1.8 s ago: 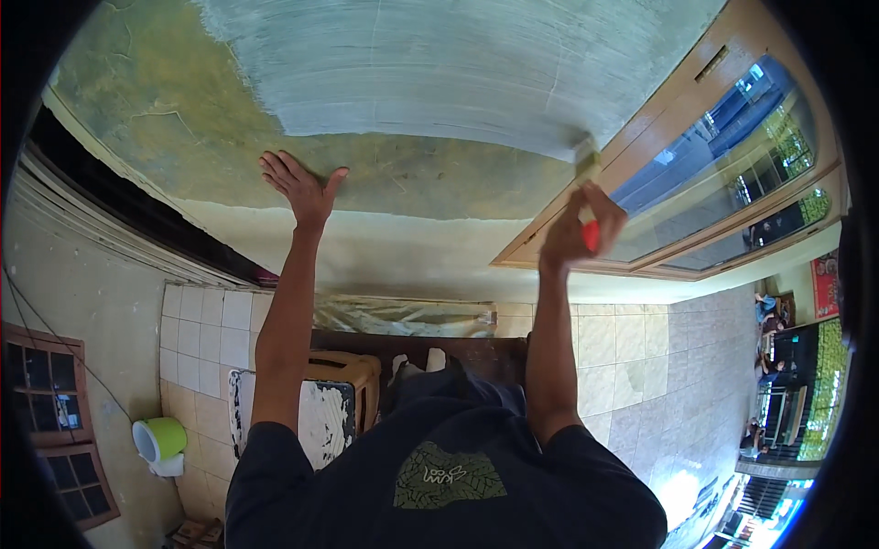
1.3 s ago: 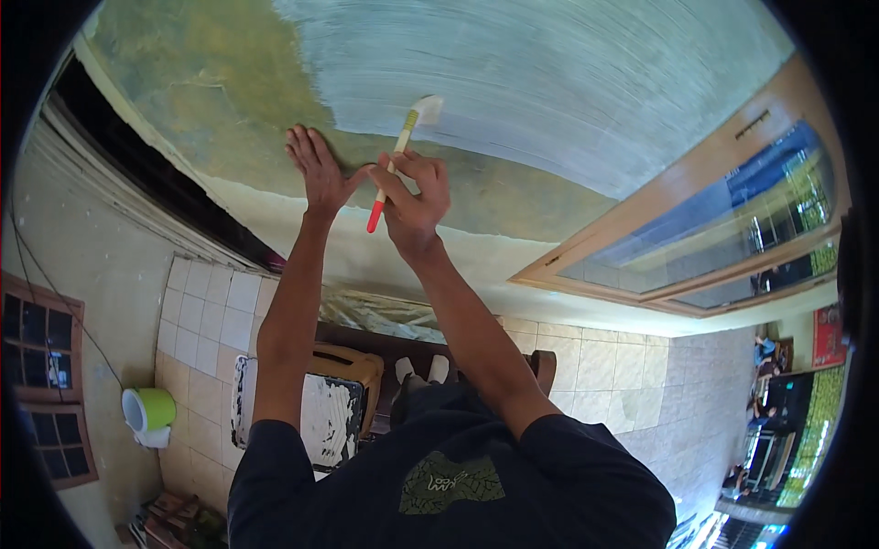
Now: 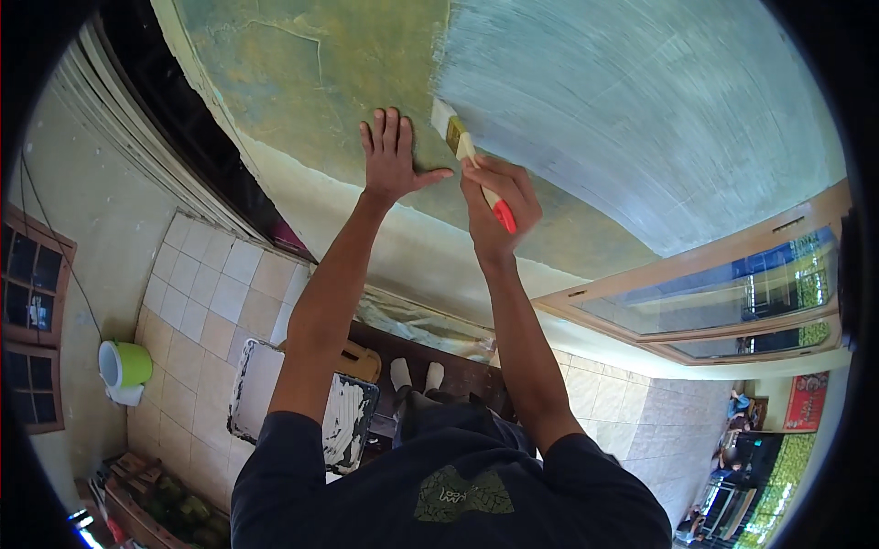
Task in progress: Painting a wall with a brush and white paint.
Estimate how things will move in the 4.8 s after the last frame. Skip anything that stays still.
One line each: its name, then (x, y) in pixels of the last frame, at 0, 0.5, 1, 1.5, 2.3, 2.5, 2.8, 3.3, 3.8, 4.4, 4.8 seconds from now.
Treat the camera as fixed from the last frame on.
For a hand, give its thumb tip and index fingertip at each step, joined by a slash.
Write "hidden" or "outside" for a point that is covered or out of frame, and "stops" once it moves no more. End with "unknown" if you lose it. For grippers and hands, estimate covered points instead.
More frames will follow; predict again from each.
paintbrush with red-tipped wooden handle: (468, 158) (515, 165) (655, 266) (573, 191) (693, 290) (630, 227) (652, 192) (641, 156) (587, 194) (645, 157) (695, 274)
left hand: (448, 174)/(400, 115) (461, 175)/(417, 116) (483, 184)/(444, 128) unknown
right hand: (470, 173)/(477, 171) (504, 183)/(515, 178) (648, 270)/(656, 271) (565, 207)/(579, 199) (687, 291)/(694, 295) (628, 236)/(641, 235) (648, 202)/(662, 200) (631, 167)/(647, 163) (588, 207)/(599, 201) (641, 177)/(658, 175) (685, 274)/(690, 274)

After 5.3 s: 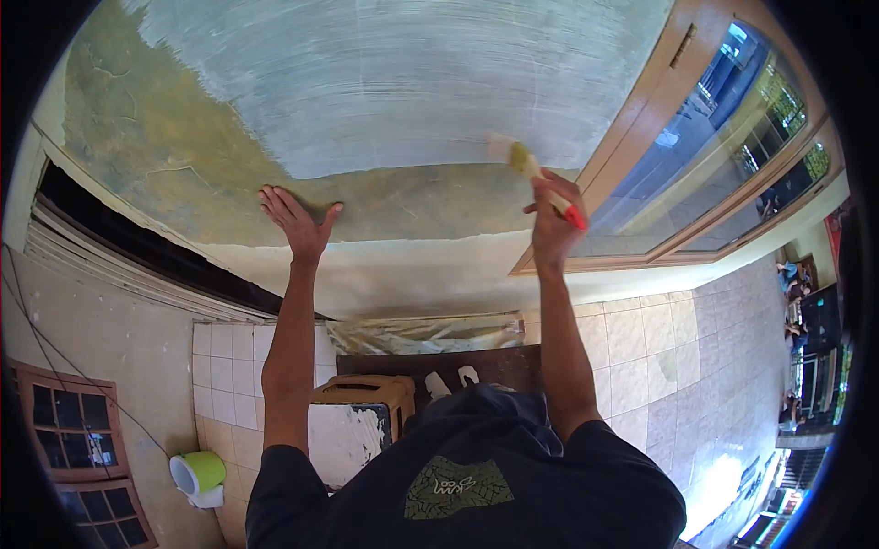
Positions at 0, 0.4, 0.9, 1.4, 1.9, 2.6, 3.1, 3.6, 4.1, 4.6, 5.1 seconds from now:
paintbrush with red-tipped wooden handle: (537, 176) (638, 215) (537, 202) (618, 192) (571, 181) (631, 203) (652, 193) (667, 194) (662, 166) (622, 194) (638, 202)
right hand: (535, 183)/(539, 176) (632, 217)/(639, 216) (526, 215)/(531, 214) (614, 195)/(619, 194) (566, 190)/(573, 183) (636, 210)/(643, 208) (650, 199)/(657, 198) (661, 198)/(669, 196) (665, 174)/(674, 174) (621, 201)/(627, 198) (634, 210)/(641, 211)

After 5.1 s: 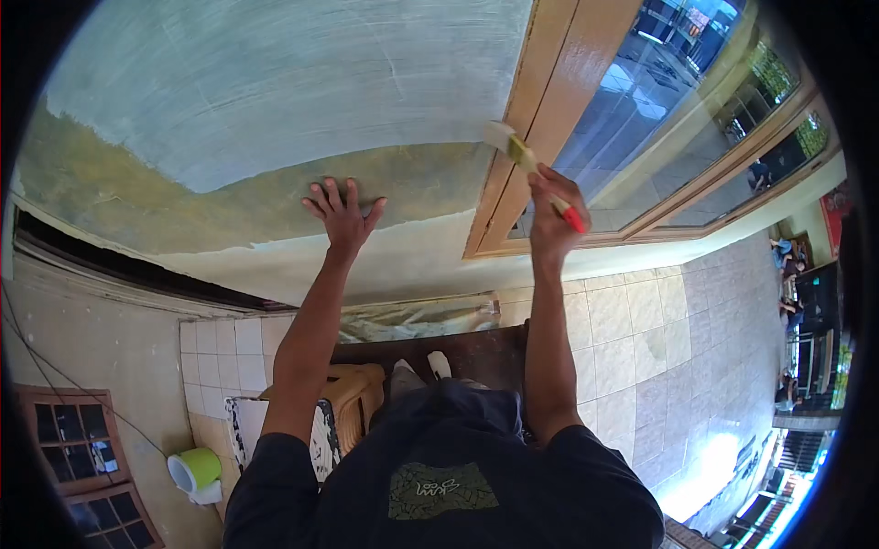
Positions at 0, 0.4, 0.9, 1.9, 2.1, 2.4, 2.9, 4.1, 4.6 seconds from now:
paintbrush with red-tipped wooden handle: (533, 169) (430, 163) (325, 151) (462, 104) (344, 145) (359, 88) (341, 107) (177, 182) (185, 232)
left hand: (382, 201)/(348, 175) (381, 201)/(347, 175) (370, 198)/(337, 174) (356, 198)/(323, 173) (360, 197)/(328, 172) unknown
right hand: (528, 182)/(536, 182) (442, 175)/(443, 166) (347, 157)/(348, 146) (460, 115)/(470, 106) (353, 153)/(351, 143) (360, 97)/(358, 91) (321, 134)/(307, 129) (171, 221)/(163, 214) (180, 229)/(172, 233)

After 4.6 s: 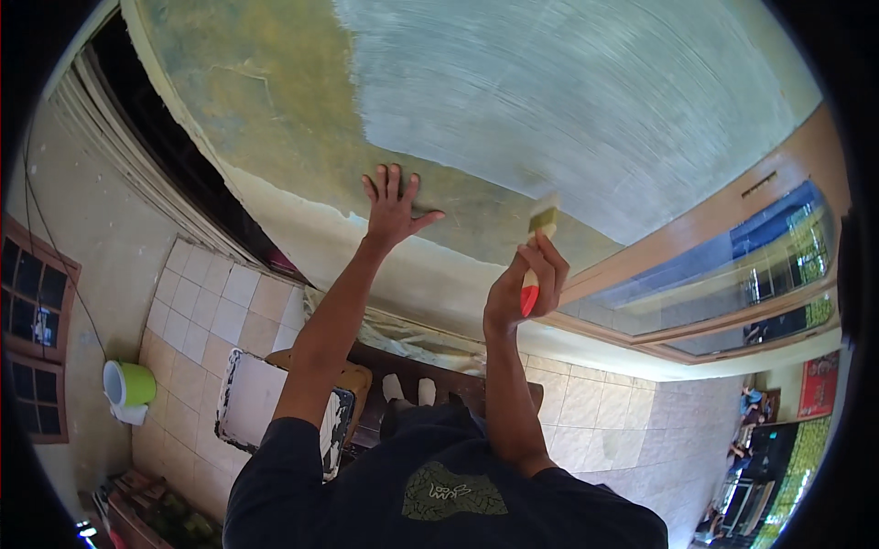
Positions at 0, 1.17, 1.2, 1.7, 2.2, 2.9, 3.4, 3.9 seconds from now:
paintbrush with red-tipped wooden handle: (537, 247) (357, 111) (374, 107) (353, 91) (370, 85) (352, 78) (509, 133) (362, 90)
left hand: (442, 214)/(415, 171) (416, 202)/(404, 165) (417, 204)/(404, 164) (410, 205)/(390, 161) (308, 103)/(293, 69) (301, 61)/(286, 26) (303, 65)/(290, 30) unknown
right hand: (516, 234)/(516, 235) (345, 136)/(337, 129) (364, 129)/(356, 120) (369, 105)/(360, 101) (363, 106)/(353, 99) (364, 87)/(354, 68) (491, 122)/(486, 116) (360, 103)/(351, 91)

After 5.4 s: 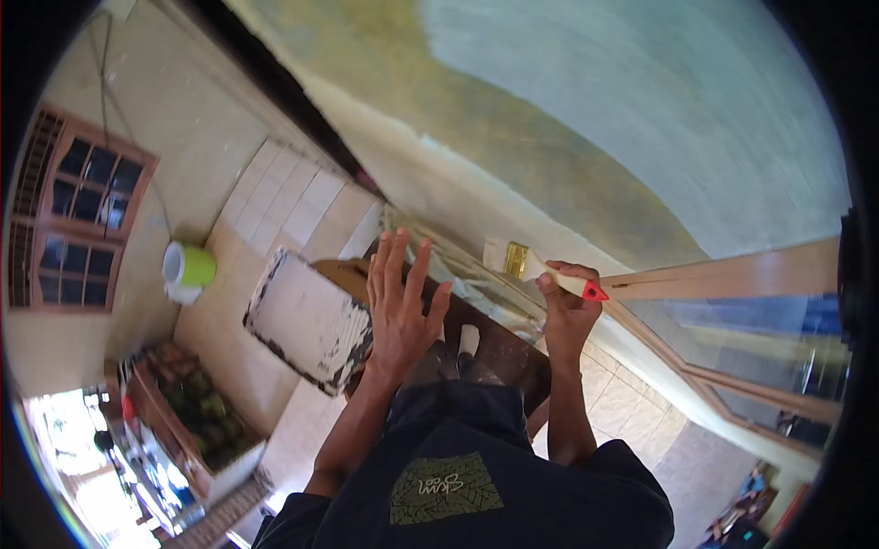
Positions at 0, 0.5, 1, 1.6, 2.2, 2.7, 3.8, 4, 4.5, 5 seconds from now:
paintbrush with red-tipped wooden handle: (541, 270) (292, 328) (228, 361) (248, 353) (221, 359) (221, 355) (225, 352) (235, 372) (250, 366) (240, 330)
left hand: (442, 284)/(425, 242) (272, 380)/(240, 363) (231, 410)/(215, 400) (264, 398)/(251, 396) (255, 404)/(251, 397) (256, 404)/(252, 397) (257, 402)/(254, 396) (260, 401)/(255, 395) stops
right hand: (540, 278)/(559, 271) (296, 334)/(304, 318) (230, 364)/(228, 358) (255, 351)/(248, 353) (223, 359)/(221, 357) (220, 351)/(221, 348) (225, 353)/(225, 352) (234, 369)/(234, 366) (257, 366)/(246, 366) (245, 333)/(238, 331)

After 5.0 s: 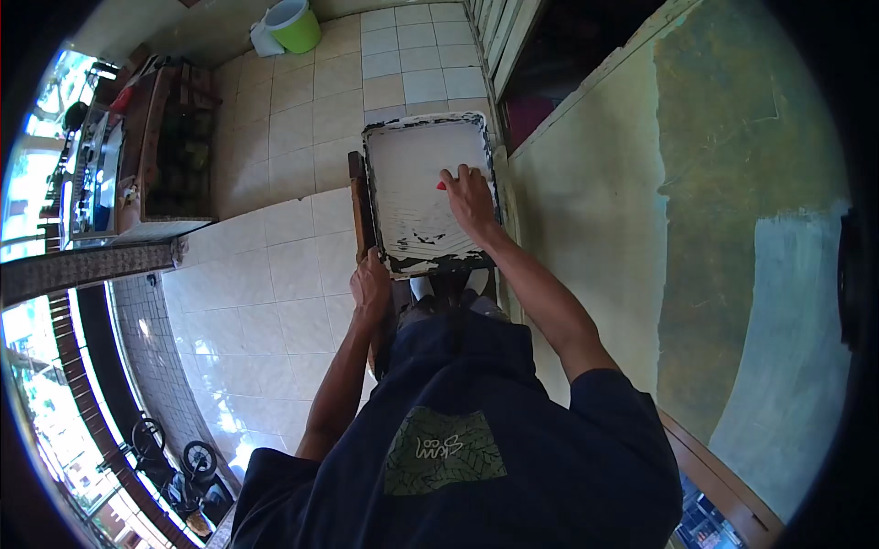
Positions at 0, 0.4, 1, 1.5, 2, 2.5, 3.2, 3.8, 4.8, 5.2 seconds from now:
paintbrush with red-tipped wooden handle: (448, 183) (445, 176) (431, 183) (404, 223) (425, 222) (402, 177) (401, 227) (390, 214) (409, 243) (437, 196)
left hand: (377, 264)/(375, 253) (375, 264)/(374, 253) (375, 266)/(370, 252) (362, 266)/(361, 253) (358, 264)/(357, 252) (365, 265)/(361, 252) stops
right hand: (449, 191)/(446, 182) (445, 183)/(441, 170) (427, 184)/(428, 182) (411, 225)/(410, 219) (422, 229)/(417, 219) (398, 179)/(399, 177) (402, 232)/(398, 226) (397, 204)/(398, 202) (417, 253)/(407, 245) (440, 216)/(433, 204)

